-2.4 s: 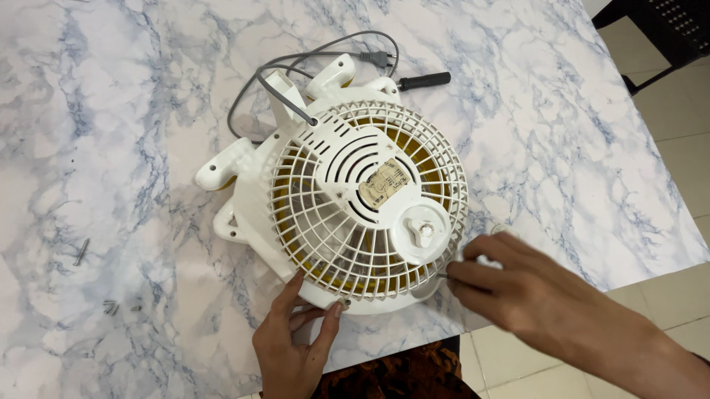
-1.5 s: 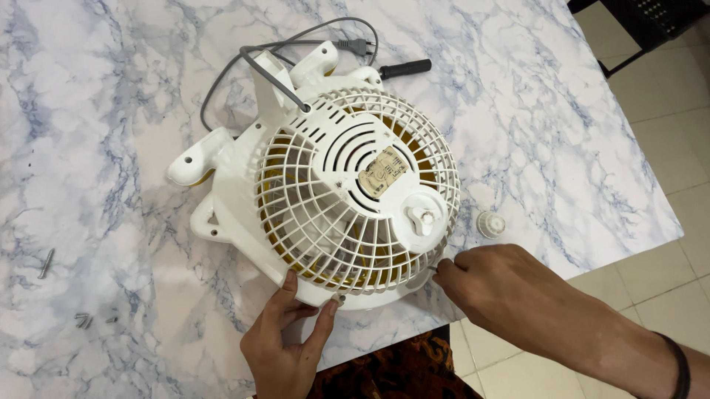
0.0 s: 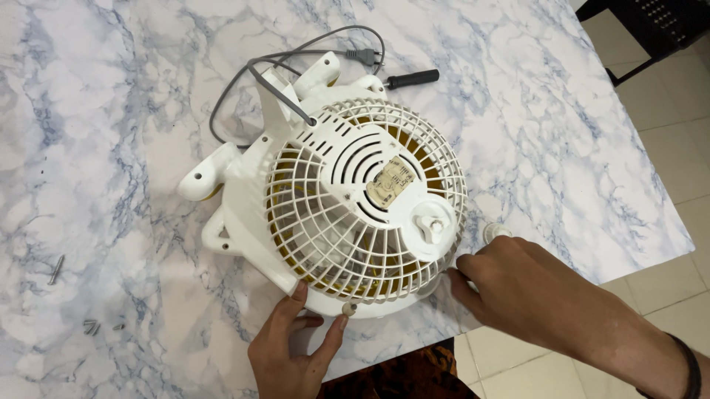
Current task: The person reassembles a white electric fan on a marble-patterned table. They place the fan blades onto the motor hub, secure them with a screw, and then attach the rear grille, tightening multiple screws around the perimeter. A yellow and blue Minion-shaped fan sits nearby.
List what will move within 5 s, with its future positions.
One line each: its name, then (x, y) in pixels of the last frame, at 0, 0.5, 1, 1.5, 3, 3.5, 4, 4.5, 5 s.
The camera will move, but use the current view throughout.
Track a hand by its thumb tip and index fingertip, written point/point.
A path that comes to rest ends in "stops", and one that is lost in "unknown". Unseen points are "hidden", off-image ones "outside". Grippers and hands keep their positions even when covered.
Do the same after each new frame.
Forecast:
small black-handled screwdriver: (453, 275) (455, 272) (453, 277) (448, 281) (437, 288) (443, 282) (441, 276) (450, 281) (439, 279)
left hand: (340, 320)/(303, 277) (338, 319)/(301, 279) (338, 319)/(300, 277) (337, 318)/(297, 279) (350, 322)/(288, 275) stops
right hand: (451, 284)/(480, 296) (470, 301)/(458, 277) (458, 296)/(469, 286) (458, 307)/(452, 278) (468, 307)/(445, 284) (467, 311)/(452, 278) (493, 318)/(449, 278) (489, 314)/(455, 280) (442, 292)/(451, 279)

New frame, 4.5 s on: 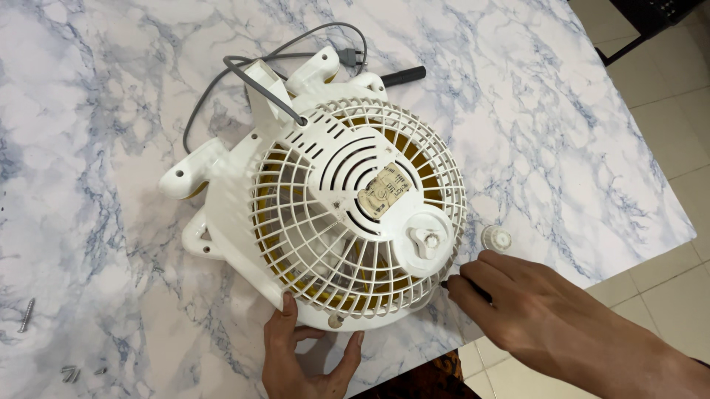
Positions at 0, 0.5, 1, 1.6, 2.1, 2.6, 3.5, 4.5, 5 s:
white electric fan with yellow front: (343, 205) (343, 203) (345, 206) (346, 213) (342, 219) (334, 219) (339, 214) (338, 207) (347, 203)
small black-handled screwdriver: (457, 286) (446, 285) (455, 284) (445, 291) (441, 286) (473, 303) (466, 274) (496, 207) (495, 267)
left hand: (354, 333)/(279, 291) (356, 334)/(284, 290) (361, 338)/(293, 292) (360, 333)/(297, 293) (356, 342)/(291, 304) (348, 354)/(293, 309) (364, 350)/(294, 301) (364, 337)/(310, 302) (319, 308)/(291, 291)
right hand: (500, 317)/(462, 284) (451, 299)/(459, 284) (481, 301)/(473, 274) (481, 303)/(453, 288) (445, 294)/(478, 304) (522, 321)/(464, 297) (460, 278)/(491, 295) (463, 225)/(475, 224) (447, 268)/(481, 284)

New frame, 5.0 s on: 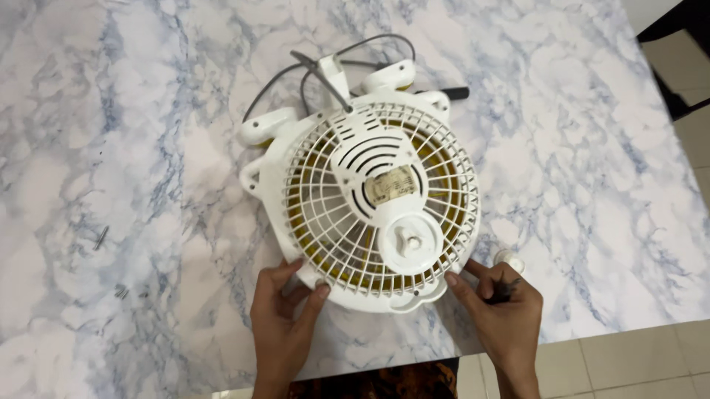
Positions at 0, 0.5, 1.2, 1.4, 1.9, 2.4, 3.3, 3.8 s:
white electric fan with yellow front: (372, 197) (380, 196) (378, 196) (377, 195) (371, 201) (363, 201) (347, 214) (352, 220)
small black-handled screwdriver: (505, 290) (492, 300) (487, 307) (468, 306) (450, 306) (434, 317) (414, 323) (539, 304)
left hand: (325, 286)/(304, 265) (326, 287)/(294, 256) (378, 301)/(304, 249) (377, 300)/(303, 252) (380, 306)/(306, 255) (377, 313)/(304, 258) (365, 320)/(292, 265) (362, 323)/(289, 269)
right hand: (456, 281)/(487, 304) (454, 284)/(475, 307) (448, 300)/(482, 279) (482, 322)/(475, 301) (454, 328)/(439, 299) (459, 343)/(427, 305) (413, 341)/(419, 322) (524, 306)/(519, 310)

